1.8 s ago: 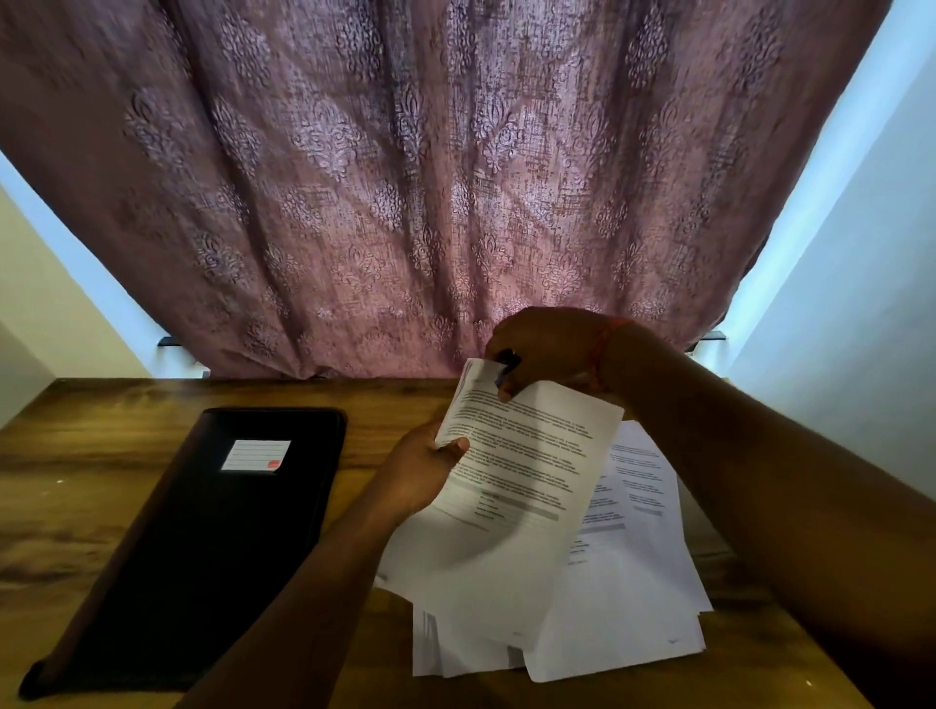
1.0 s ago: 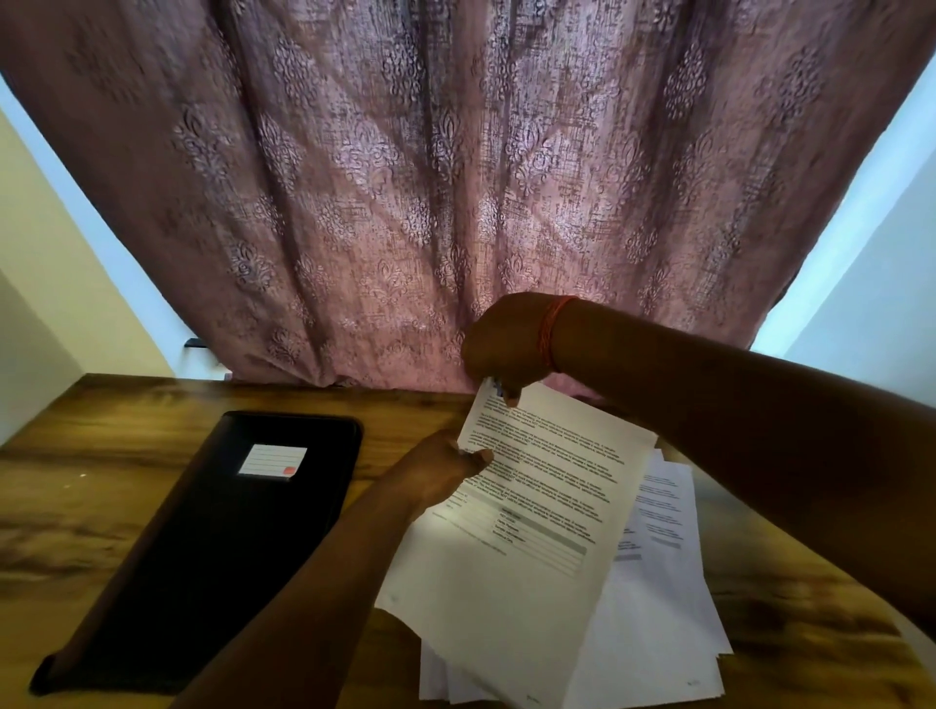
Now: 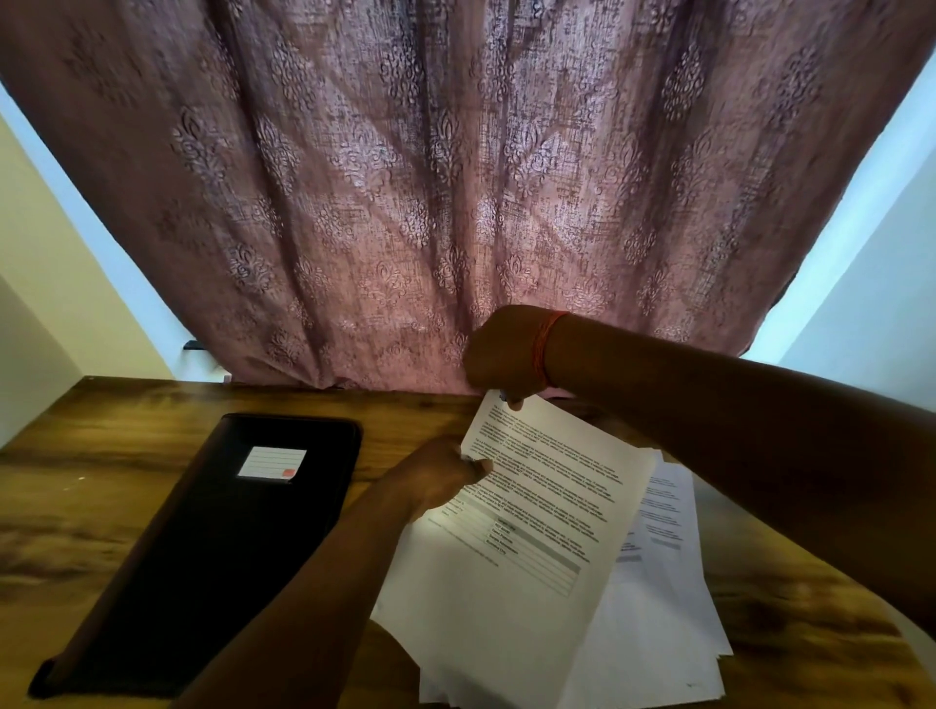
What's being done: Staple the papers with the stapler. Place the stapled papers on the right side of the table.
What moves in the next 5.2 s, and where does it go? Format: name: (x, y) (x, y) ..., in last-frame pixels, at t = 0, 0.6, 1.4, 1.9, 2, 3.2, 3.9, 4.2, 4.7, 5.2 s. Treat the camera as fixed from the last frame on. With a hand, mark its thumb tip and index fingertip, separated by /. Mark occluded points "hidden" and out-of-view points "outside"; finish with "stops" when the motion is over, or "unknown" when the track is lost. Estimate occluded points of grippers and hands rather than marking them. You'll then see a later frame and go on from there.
small metal stapler: hidden hidden hidden hidden hidden (468, 543) (468, 543) (485, 553) (655, 531) (665, 528)
stapled set of printed sheets: (515, 548) (508, 552) (462, 543) (630, 530) (695, 530) (839, 613) (818, 610) stops
loose stack of printed papers: (624, 607) (624, 607) (624, 607) (624, 607) (624, 607) (624, 607) (624, 607) (624, 607) (582, 547) (564, 547)
left hand: (495, 461)/(497, 446) (490, 465)/(493, 454) (442, 481)/(439, 464) (577, 466)/(579, 453) (650, 477)/(653, 464) (698, 559)/(695, 547) (551, 557)/(560, 527) (496, 562)/(474, 507) (493, 564)/(473, 513) (478, 550)/(462, 512)
right hand: (513, 402)/(496, 380) (507, 407)/(489, 388) (537, 537)/(540, 519) (727, 487)/(676, 482) (770, 508)/(745, 489) (738, 564)/(733, 542) (555, 555)/(558, 519) (547, 562)/(541, 551) (671, 551)/(680, 545) (580, 544)/(596, 524)

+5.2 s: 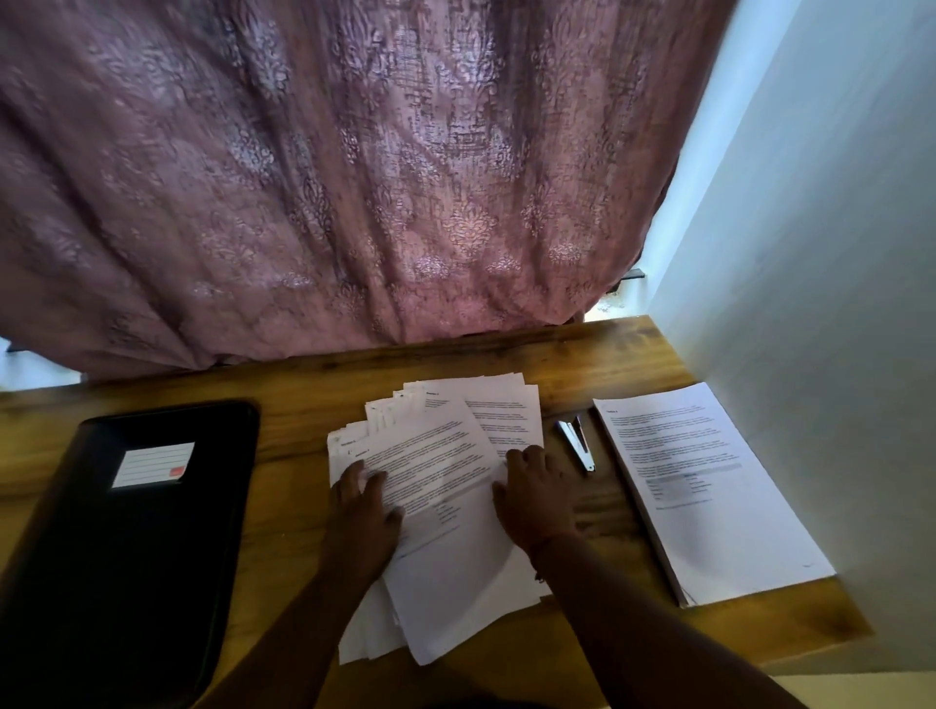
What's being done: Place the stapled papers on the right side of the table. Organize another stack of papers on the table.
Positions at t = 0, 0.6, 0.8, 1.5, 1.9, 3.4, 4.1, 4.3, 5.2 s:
loose stack of printed papers: (443, 509) (400, 535) (394, 533) (383, 542) (400, 534) (392, 504) (391, 511) stops
left hand: (398, 505)/(377, 472) (349, 510)/(328, 486) (344, 505)/(322, 482) (360, 484)/(360, 489) (405, 472)/(407, 473) (403, 499)/(417, 488) (367, 487)/(347, 473) (366, 489)/(354, 485) (371, 483)/(357, 492)
right hand: (497, 477)/(511, 454) (456, 500)/(462, 465) (469, 490)/(475, 459) (441, 485)/(447, 450) (411, 500)/(412, 461) (388, 469)/(402, 453) (412, 472)/(424, 410) (407, 495)/(396, 437) (417, 481)/(412, 456)

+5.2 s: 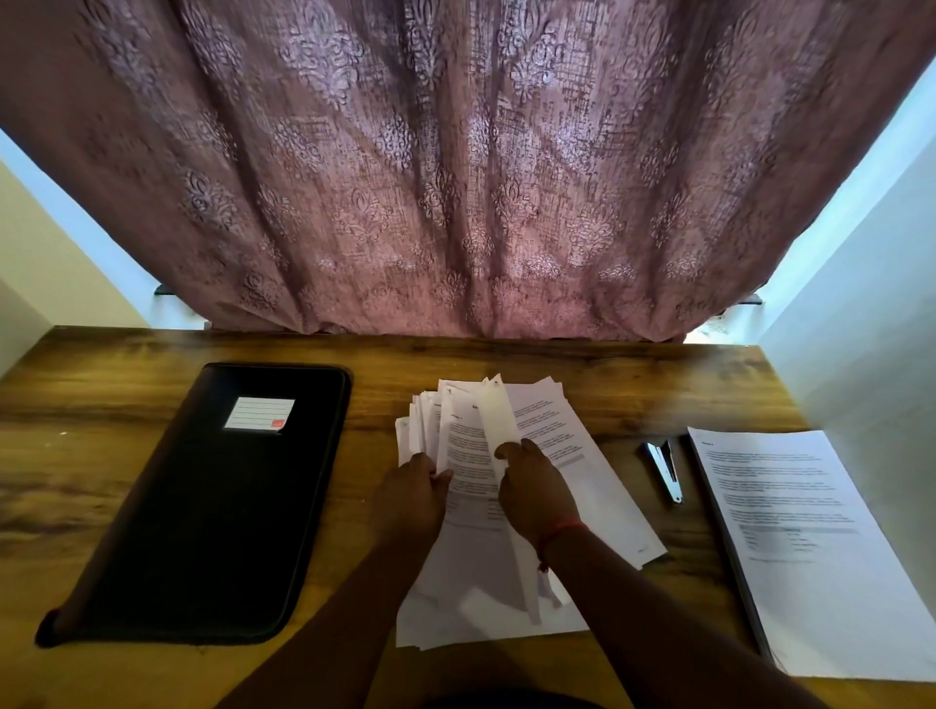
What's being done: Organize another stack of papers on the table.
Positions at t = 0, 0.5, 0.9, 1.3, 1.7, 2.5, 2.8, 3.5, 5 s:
left hand: (455, 469)/(439, 475) (451, 466)/(443, 466) (464, 465)/(467, 464) (457, 477)/(449, 459) (453, 472)/(436, 457) (457, 460)/(452, 458) (456, 455)/(455, 459) (473, 466)/(473, 457) (468, 481)/(451, 464)
right hand: (499, 476)/(497, 451) (519, 467)/(511, 442) (494, 446)/(499, 442) (501, 455)/(531, 401) (492, 461)/(517, 405) (487, 455)/(497, 446) (462, 455)/(485, 446) (498, 445)/(503, 446) (513, 466)/(516, 441)

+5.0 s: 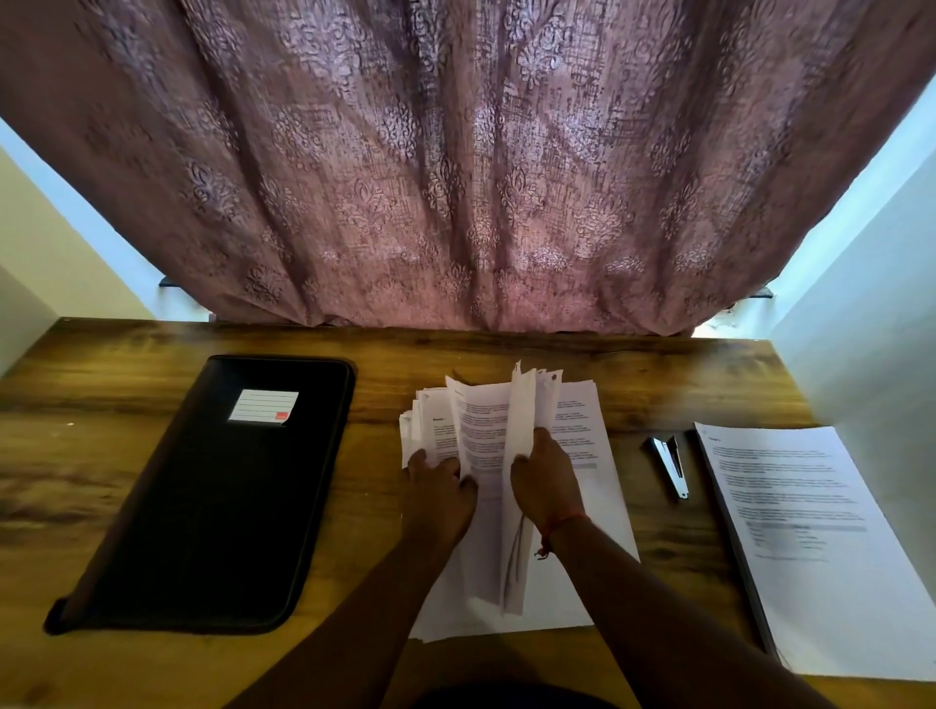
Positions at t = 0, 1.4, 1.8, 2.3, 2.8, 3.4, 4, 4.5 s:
loose stack of printed papers: (512, 504) (523, 508) (518, 513) (522, 511) (527, 512) (524, 507) stops
left hand: (470, 475)/(454, 457) (446, 450)/(443, 423) (467, 398)/(473, 363) (493, 481)/(494, 461) (461, 475)/(452, 450) (427, 467)/(427, 473) (456, 472)/(454, 466) (459, 472)/(449, 460)
right hand: (515, 459)/(519, 435) (500, 469)/(509, 446) (511, 433)/(505, 423) (557, 482)/(572, 445) (521, 502)/(531, 437) (514, 490)/(505, 464) (499, 462)/(504, 451) (502, 464)/(507, 453)

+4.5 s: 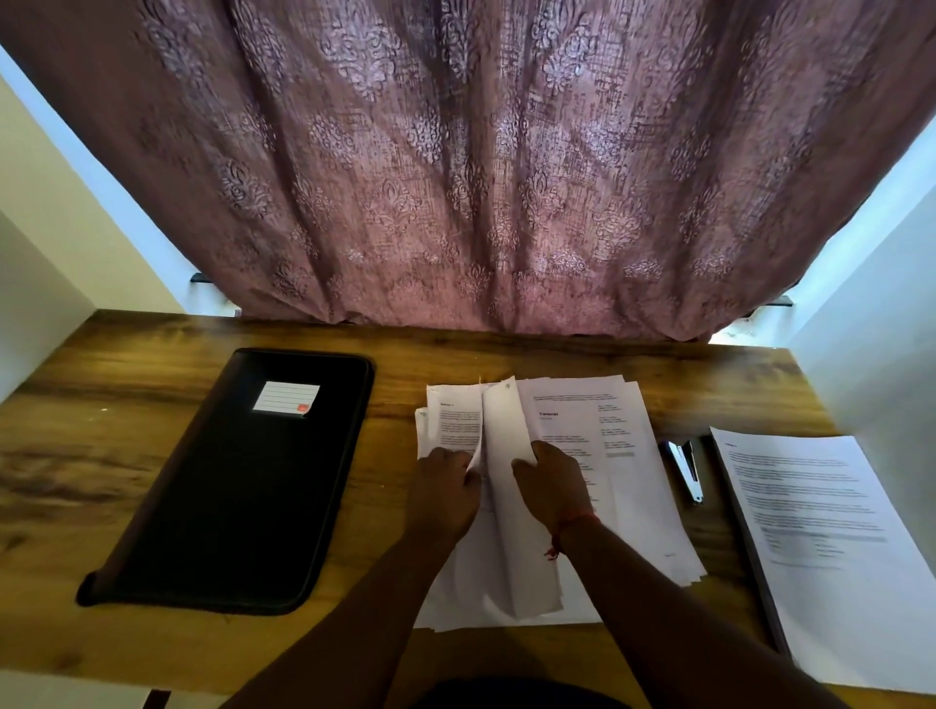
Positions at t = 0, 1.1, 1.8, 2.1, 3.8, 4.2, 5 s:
left hand: (475, 467)/(465, 456) (462, 439)/(450, 420) (409, 346)/(411, 327) (435, 361)/(429, 333) (526, 474)/(532, 470) (519, 462)/(518, 449) (466, 464)/(455, 452)
right hand: (518, 460)/(523, 450) (526, 451)/(532, 442) (533, 439)/(539, 459) (616, 423)/(610, 422) (512, 436)/(512, 428) (512, 435)/(511, 440) (503, 475)/(503, 439)

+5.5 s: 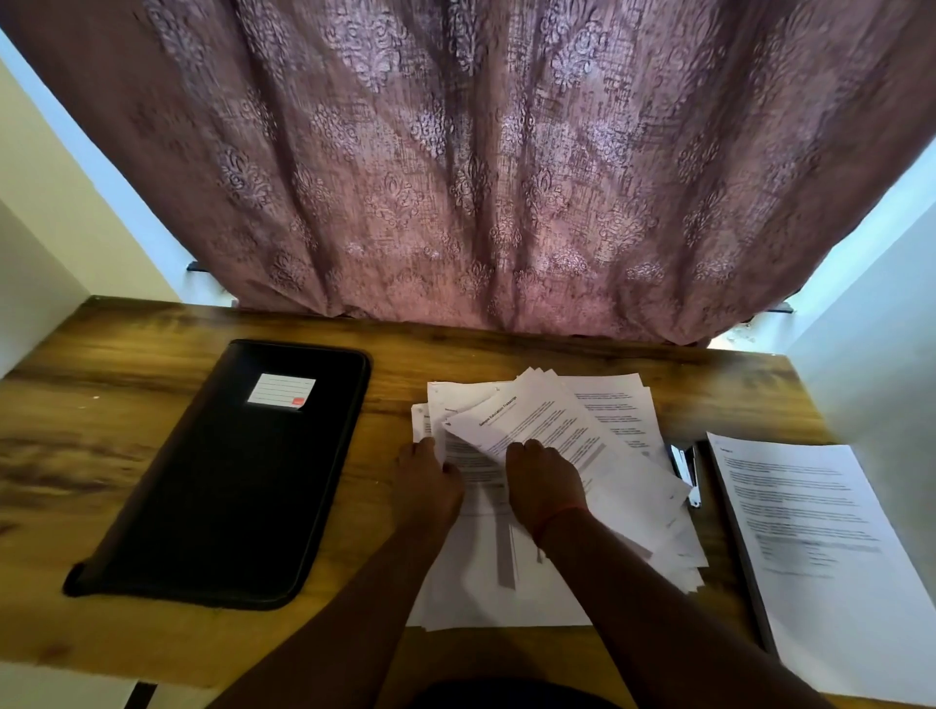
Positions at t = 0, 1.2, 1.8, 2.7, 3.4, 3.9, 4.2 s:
left hand: (450, 459)/(433, 443) (445, 468)/(428, 461) (443, 463)/(433, 460) (480, 456)/(470, 450) (481, 467)/(437, 432) (489, 467)/(465, 427) (477, 475)/(459, 445)
right hand: (522, 469)/(518, 459) (534, 473)/(535, 466) stops

